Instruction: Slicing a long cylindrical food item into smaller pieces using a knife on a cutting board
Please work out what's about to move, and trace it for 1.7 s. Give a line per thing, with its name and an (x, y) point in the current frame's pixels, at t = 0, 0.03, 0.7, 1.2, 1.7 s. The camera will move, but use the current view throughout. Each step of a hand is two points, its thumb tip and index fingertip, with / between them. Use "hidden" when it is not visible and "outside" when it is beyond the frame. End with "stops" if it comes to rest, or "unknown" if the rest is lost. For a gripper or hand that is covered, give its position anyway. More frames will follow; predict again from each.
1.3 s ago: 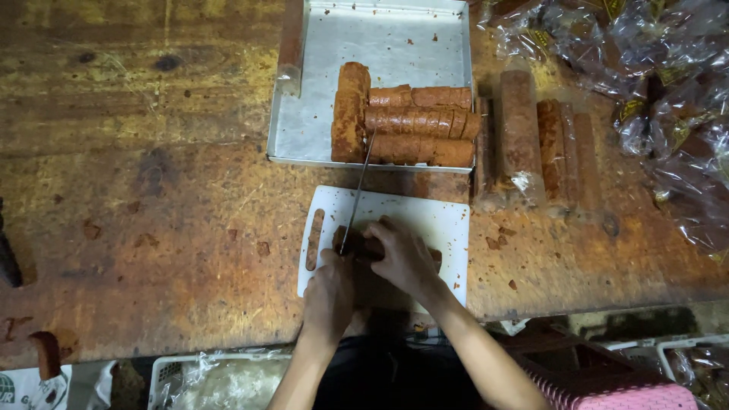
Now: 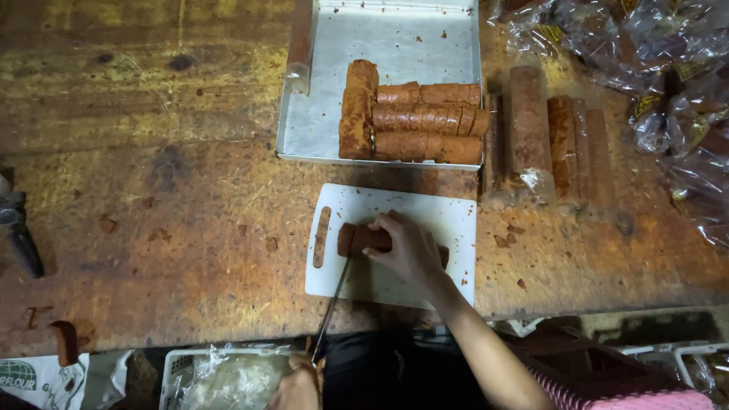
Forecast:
long kitchen knife: (334, 301) (334, 300) (369, 208) (374, 205) (370, 220)
left hand: (314, 367)/(302, 368) (313, 367)/(304, 370) (356, 268)/(347, 272) (363, 256)/(354, 263) (355, 283)/(351, 284)
right hand: (366, 251)/(373, 232) (367, 251)/(374, 232) (393, 258)/(383, 233) (395, 258)/(391, 234) (383, 255)/(387, 234)

